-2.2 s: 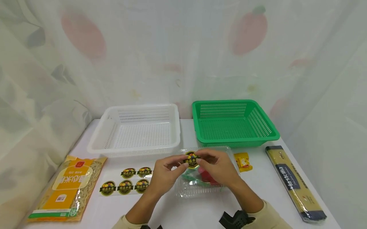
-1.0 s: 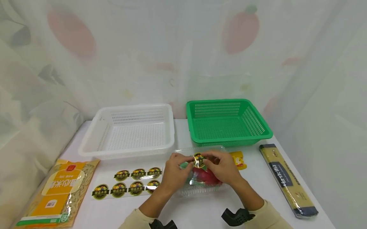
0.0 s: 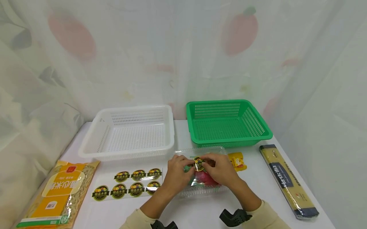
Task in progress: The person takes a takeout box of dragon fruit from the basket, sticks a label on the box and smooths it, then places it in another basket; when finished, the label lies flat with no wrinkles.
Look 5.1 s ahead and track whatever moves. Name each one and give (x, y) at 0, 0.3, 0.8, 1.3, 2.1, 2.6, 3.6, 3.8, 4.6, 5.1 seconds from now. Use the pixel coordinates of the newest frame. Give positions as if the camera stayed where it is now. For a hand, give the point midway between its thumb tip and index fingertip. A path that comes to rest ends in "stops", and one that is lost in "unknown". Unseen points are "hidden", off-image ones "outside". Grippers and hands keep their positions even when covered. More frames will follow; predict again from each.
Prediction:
left hand: (192, 166) (191, 167) (191, 167) (191, 168) (188, 164) (186, 164) (182, 162) (177, 161) (149, 155) (133, 153)
right hand: (197, 163) (197, 164) (193, 163) (196, 157) (193, 158) (198, 157) (215, 165) (218, 167) (220, 169) (221, 168)

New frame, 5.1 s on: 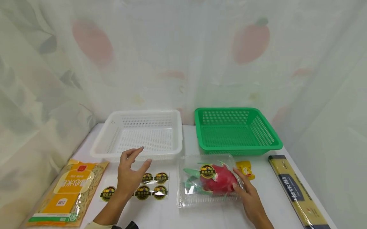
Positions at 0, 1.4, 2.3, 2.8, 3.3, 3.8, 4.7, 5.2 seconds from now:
clear plastic box of dragon fruit: (209, 180) (209, 180) (209, 180) (209, 180) (209, 177) (213, 179) (212, 159) (204, 144)
round black and gold label: (207, 171) (207, 171) (207, 171) (207, 171) (209, 170) (212, 171) (212, 150) (204, 134)
left hand: (142, 155) (103, 146) (100, 146) stops
right hand: (229, 175) (230, 177) (230, 177) (230, 178) (233, 178) (237, 181) (243, 160) (235, 144)

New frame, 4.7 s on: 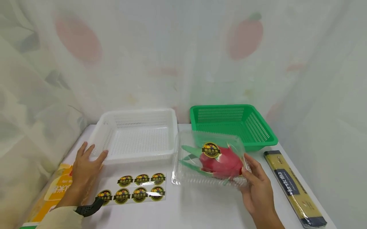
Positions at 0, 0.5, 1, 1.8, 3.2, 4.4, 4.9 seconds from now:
clear plastic box of dragon fruit: (210, 159) (202, 145) (188, 132) (163, 124) (138, 125) (130, 130) (130, 133)
round black and gold label: (210, 150) (202, 135) (186, 122) (162, 113) (136, 117) (127, 124) (127, 127)
right hand: (241, 159) (233, 144) (215, 129) (187, 118) (156, 119) (143, 124) (143, 128)

